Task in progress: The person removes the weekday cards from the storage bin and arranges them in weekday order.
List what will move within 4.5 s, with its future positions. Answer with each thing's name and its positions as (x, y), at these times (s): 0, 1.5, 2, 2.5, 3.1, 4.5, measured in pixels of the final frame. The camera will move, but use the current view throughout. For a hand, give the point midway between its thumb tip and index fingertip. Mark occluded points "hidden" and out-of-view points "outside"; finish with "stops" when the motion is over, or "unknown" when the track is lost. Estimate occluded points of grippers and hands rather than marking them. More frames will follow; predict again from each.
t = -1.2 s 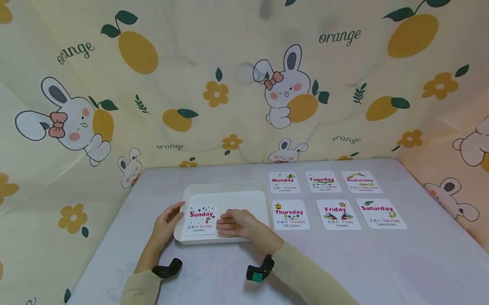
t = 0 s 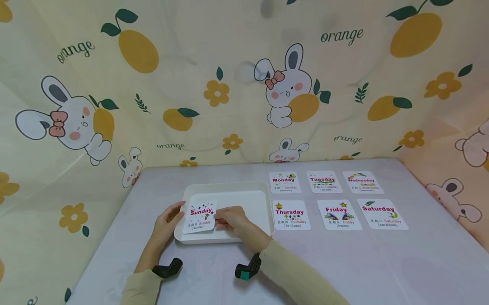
white Sunday flashcard: (200, 217) (207, 215) (213, 214) (218, 214) (230, 217) (262, 224)
right hand: (219, 215) (226, 215) (234, 214) (239, 214) (252, 216) (282, 222)

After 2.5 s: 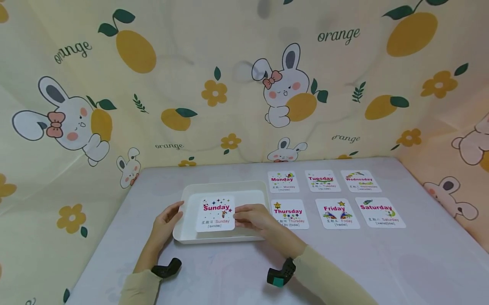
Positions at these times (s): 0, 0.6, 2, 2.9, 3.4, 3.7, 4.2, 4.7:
white Sunday flashcard: (216, 213) (228, 217) (260, 223) (278, 239) (287, 253) (292, 256) (296, 258) (296, 259)
right hand: (238, 213) (251, 215) (281, 222) (301, 238) (310, 250) (314, 255) stops

